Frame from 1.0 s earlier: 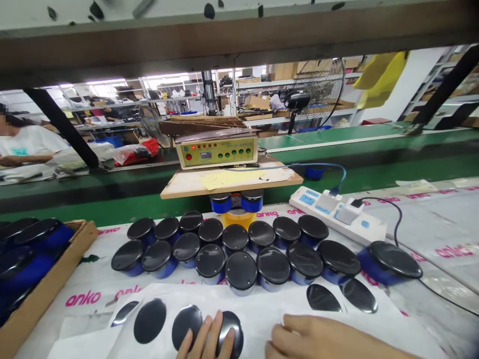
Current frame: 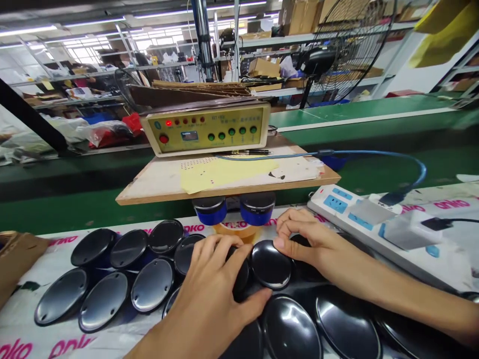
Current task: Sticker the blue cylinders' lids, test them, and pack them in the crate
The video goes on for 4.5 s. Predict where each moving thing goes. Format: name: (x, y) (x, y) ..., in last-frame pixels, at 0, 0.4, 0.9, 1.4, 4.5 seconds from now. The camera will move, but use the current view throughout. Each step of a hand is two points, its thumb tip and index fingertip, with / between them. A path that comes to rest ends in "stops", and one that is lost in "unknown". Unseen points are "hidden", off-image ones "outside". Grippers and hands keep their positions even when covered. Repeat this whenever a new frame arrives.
black round sticker: (271, 263) (270, 263) (269, 263) (269, 263) (261, 273)
right hand: (274, 236)/(282, 249) (275, 239)/(284, 252) (276, 242)/(287, 254) (277, 243)/(287, 254) outside/(297, 349)

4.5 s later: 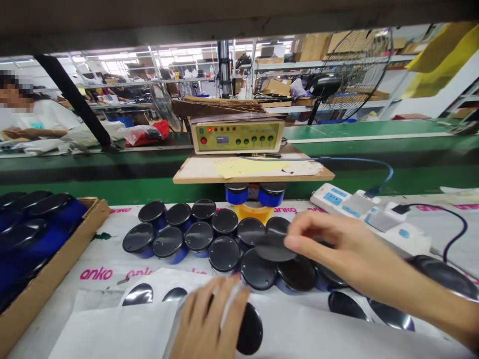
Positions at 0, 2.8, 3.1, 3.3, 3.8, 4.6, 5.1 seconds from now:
black round sticker: (249, 327) hidden (281, 233) (255, 222) (252, 229) (252, 232) (252, 235)

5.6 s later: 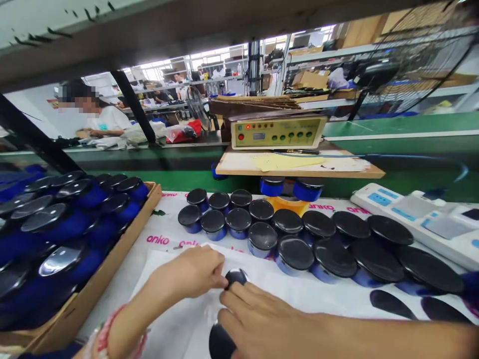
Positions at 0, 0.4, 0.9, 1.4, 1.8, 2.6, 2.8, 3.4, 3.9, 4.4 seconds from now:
black round sticker: (236, 279) (236, 279) (236, 277) (251, 254) (264, 234) stops
black round sticker: (222, 342) (222, 342) (222, 342) (222, 342) (222, 342) (222, 342) (222, 342) (222, 342) (228, 280) (197, 248)
white sticker backing sheet: (262, 304) (262, 300) (264, 296) (268, 295) stops
left hand: (219, 273)/(216, 279) (214, 274)/(213, 280) (214, 270)/(213, 277) (240, 263)/(235, 247) (269, 250)/(254, 222) (267, 248)/(250, 221) (268, 249)/(250, 221) (263, 247)/(251, 218) (234, 289)/(236, 273) (188, 251)/(192, 255)
right hand: (235, 357)/(231, 331) (239, 348)/(236, 332) (214, 316)/(217, 304) unknown

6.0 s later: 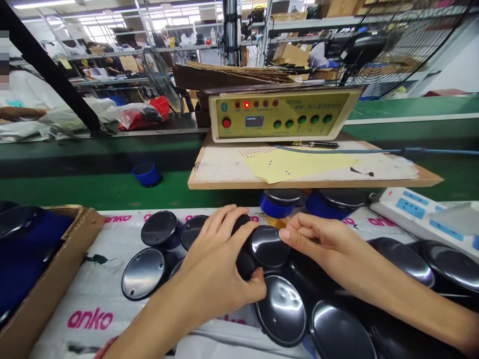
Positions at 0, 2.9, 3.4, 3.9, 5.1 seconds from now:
black round sticker: (269, 245) (267, 227) stops
black round sticker: hidden outside outside (403, 347) (229, 275)
white sticker backing sheet: (225, 344) outside outside (247, 358) (247, 358)
left hand: (252, 266)/(260, 225) outside outside (234, 300)/(220, 258) (242, 292)/(219, 258)
right hand: (279, 229)/(296, 246) outside unknown

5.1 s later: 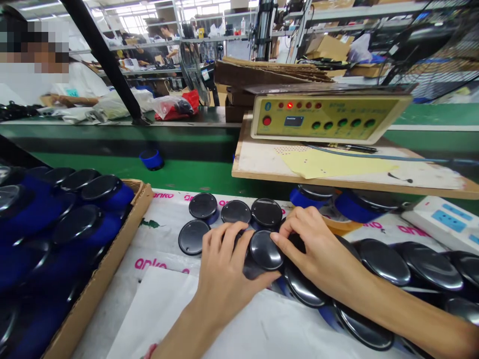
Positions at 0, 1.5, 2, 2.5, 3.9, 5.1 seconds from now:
black round sticker: hidden hidden hidden (351, 260) outside (257, 348)
blue cylinder with black lid: (266, 214) (266, 214) (266, 214) (268, 208) outside (257, 339)
left hand: (275, 264)/(257, 235) outside outside (270, 217)/(273, 198) outside/(245, 345) outside/(223, 334)

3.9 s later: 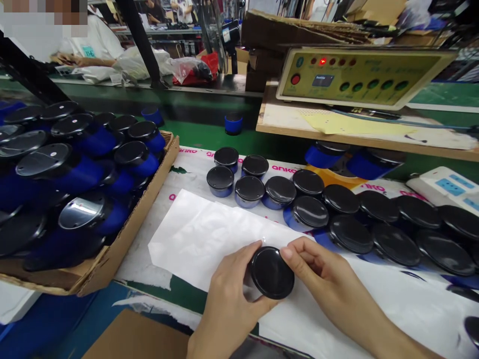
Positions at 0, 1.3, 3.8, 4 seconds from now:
black round sticker: (272, 271) (273, 234) (284, 224) (284, 224)
black round sticker: hidden hidden (396, 204) (319, 180)
blue cylinder with black lid: (268, 276) (270, 237) (280, 232) (280, 232)
left hand: (275, 290)/(260, 243) (266, 285)/(243, 239) unknown
right hand: (283, 249)/(285, 267) (272, 252)/(265, 229) (450, 180)/(406, 187) (335, 156)/(325, 172)

